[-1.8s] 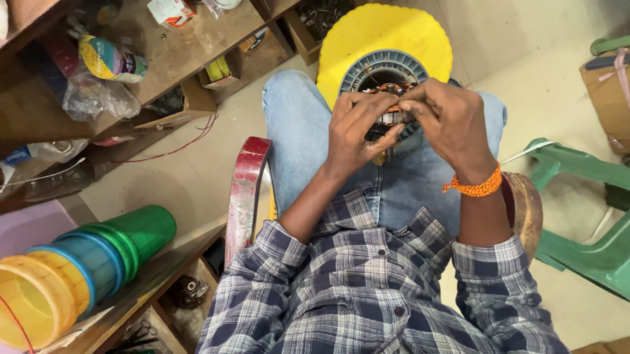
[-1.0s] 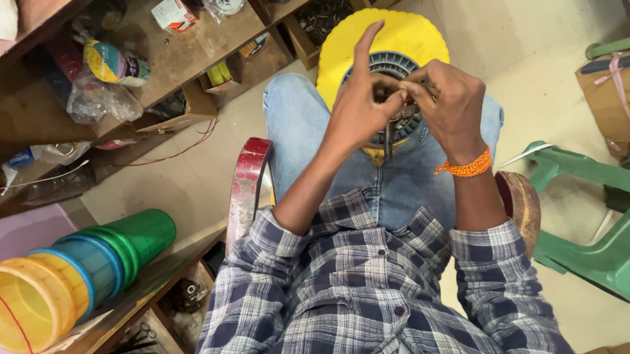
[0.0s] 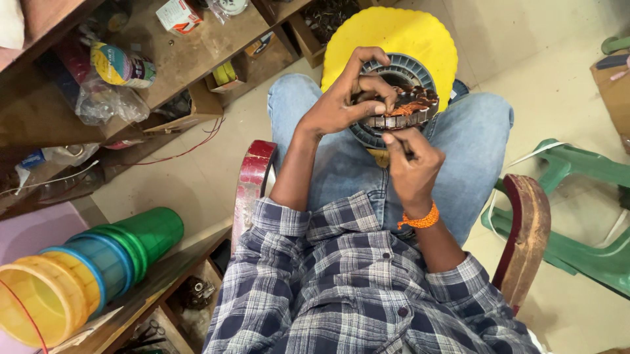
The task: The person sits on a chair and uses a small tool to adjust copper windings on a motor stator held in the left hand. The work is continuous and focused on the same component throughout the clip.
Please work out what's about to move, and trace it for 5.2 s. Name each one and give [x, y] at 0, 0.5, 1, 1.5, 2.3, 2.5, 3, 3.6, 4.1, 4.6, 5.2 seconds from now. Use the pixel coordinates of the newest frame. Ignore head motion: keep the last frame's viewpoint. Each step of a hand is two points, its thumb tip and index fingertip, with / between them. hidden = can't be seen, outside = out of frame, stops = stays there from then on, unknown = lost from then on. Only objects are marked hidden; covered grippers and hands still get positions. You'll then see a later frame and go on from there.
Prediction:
motor stator with copper windings: [399, 108] [401, 108] [397, 109] [395, 112] [400, 108] [399, 108] [398, 109] [399, 106] [411, 106] stops
small thin hand tool: [406, 148] [449, 152] hidden hidden [416, 132] [405, 144] [419, 147] [451, 139] [432, 151] [430, 158] [437, 165]
left hand: [384, 109]/[384, 62] [403, 135]/[404, 102] [401, 126]/[400, 102] [402, 131]/[400, 100] [390, 106]/[396, 46] [387, 110]/[400, 52] [387, 111]/[399, 97] [392, 119]/[396, 104] [399, 118]/[401, 103] [415, 113]/[418, 99] [399, 109]/[418, 98]
right hand: [388, 134]/[392, 136] [432, 139]/[432, 134] [417, 113]/[422, 112] [408, 94]/[416, 96] [397, 123]/[404, 119] [383, 134]/[391, 131] [403, 133]/[407, 135] [433, 128]/[438, 125] [414, 139]/[419, 136] [410, 145]/[415, 143] [416, 152]/[419, 148]

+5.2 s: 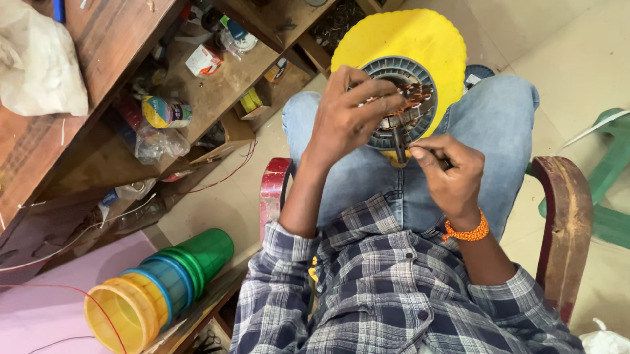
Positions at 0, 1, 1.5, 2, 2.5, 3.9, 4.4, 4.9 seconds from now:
motor stator with copper windings: [400, 106] [395, 108] [392, 107] [393, 109] [390, 112] [390, 112] [391, 109] [388, 113]
small thin hand tool: [438, 158] [416, 152] [461, 140] hidden hidden hidden hidden hidden
left hand: [387, 111]/[400, 97] [374, 110]/[382, 104] [396, 133]/[390, 100] [400, 129]/[387, 104] [400, 127]/[385, 103] [399, 128]/[385, 102] [396, 116]/[378, 81] [376, 109]/[371, 50]
right hand: [414, 148]/[418, 145] [400, 144]/[399, 144] [445, 125]/[446, 127] [406, 106]/[416, 106] [393, 96]/[402, 93] [393, 86]/[402, 86] [395, 77]/[407, 77] [386, 102]/[398, 101]

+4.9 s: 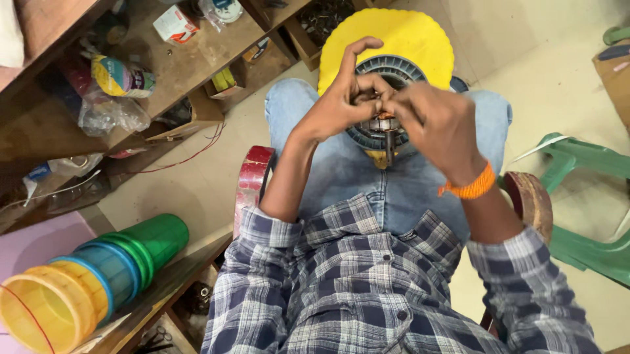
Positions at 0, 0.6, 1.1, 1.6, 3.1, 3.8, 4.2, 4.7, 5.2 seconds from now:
small thin hand tool: hidden [402, 155] [432, 150] hidden [399, 145] [395, 154] [426, 154] [445, 150] [437, 124]
left hand: [375, 108]/[379, 45] [370, 115]/[376, 68] [387, 138]/[393, 104] [395, 132]/[392, 104] [377, 111]/[370, 57] [378, 111]/[377, 65] [374, 123]/[382, 92] [396, 131]/[391, 102] [395, 130]/[389, 102]
right hand: [390, 102]/[403, 103] [384, 142]/[388, 144] [416, 137]/[418, 137] [417, 129]/[426, 134] [378, 134]/[388, 132] [374, 145]/[378, 143] [408, 138]/[410, 135] [422, 140]/[422, 133] [409, 103]/[409, 96]

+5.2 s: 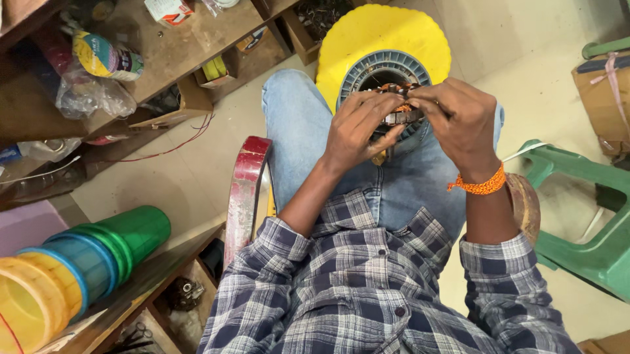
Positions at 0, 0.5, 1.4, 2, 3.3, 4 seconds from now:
small thin hand tool: [443, 120] [436, 94] [411, 140] [432, 147] [430, 97] [408, 144]
left hand: [399, 125]/[397, 96] [415, 106]/[413, 84] [381, 101]/[391, 97] [394, 126]/[400, 95] [399, 108]/[392, 86] [385, 110]/[385, 58]
right hand: [417, 98]/[418, 91] [408, 85]/[419, 87] [389, 130]/[393, 127] [413, 133]/[418, 134] [407, 90]/[413, 85] [386, 130]/[394, 128]

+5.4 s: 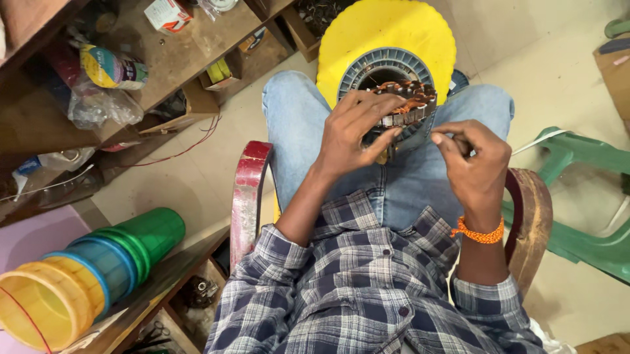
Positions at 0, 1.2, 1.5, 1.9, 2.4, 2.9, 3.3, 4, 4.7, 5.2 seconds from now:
small thin hand tool: [459, 144] [434, 91] [439, 84] [423, 134] [416, 148] [451, 146] hidden hidden [407, 151] [427, 147]
left hand: [397, 130]/[398, 99] [395, 91]/[403, 89] [403, 102]/[405, 83] [384, 104]/[390, 101] [377, 105]/[384, 97] [404, 130]/[402, 99] [403, 128]/[393, 101] [405, 128]/[397, 100] [378, 107]/[385, 100] [382, 111]/[389, 100]
right hand: [437, 136]/[441, 129] [406, 85]/[417, 82] [411, 75]/[426, 75] [398, 125]/[406, 121] [396, 136]/[400, 136] [432, 131]/[435, 131] [407, 113]/[416, 113] [403, 98]/[411, 94] [384, 138]/[388, 134] [413, 135]/[414, 130]

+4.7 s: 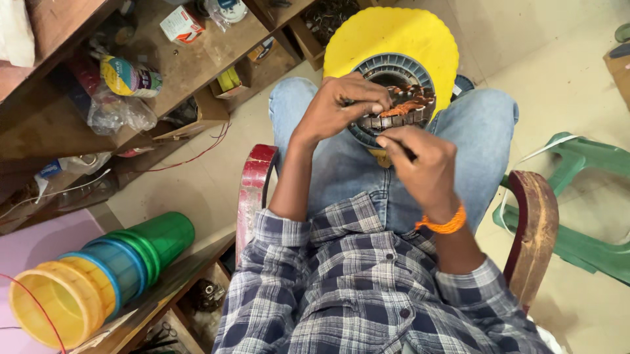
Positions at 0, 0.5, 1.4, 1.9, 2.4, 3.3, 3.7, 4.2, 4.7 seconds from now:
small thin hand tool: [406, 150] [428, 148] [432, 116] [426, 95] [431, 98] [448, 147] [441, 133] [429, 103] [435, 94]
left hand: [378, 109]/[385, 102] [382, 112]/[388, 102] [402, 130]/[393, 101] [406, 121]/[395, 94] [396, 97]/[402, 93] [398, 135]/[392, 102] [399, 129]/[391, 102] [399, 131]/[389, 100] [405, 100]/[408, 91]
right hand: [383, 139]/[388, 134] [414, 136]/[414, 131] [420, 114]/[422, 114] [407, 87]/[410, 89] [406, 91]/[415, 92] [429, 134]/[432, 131] [423, 122]/[427, 120] [408, 94]/[414, 92] [407, 88]/[417, 82]

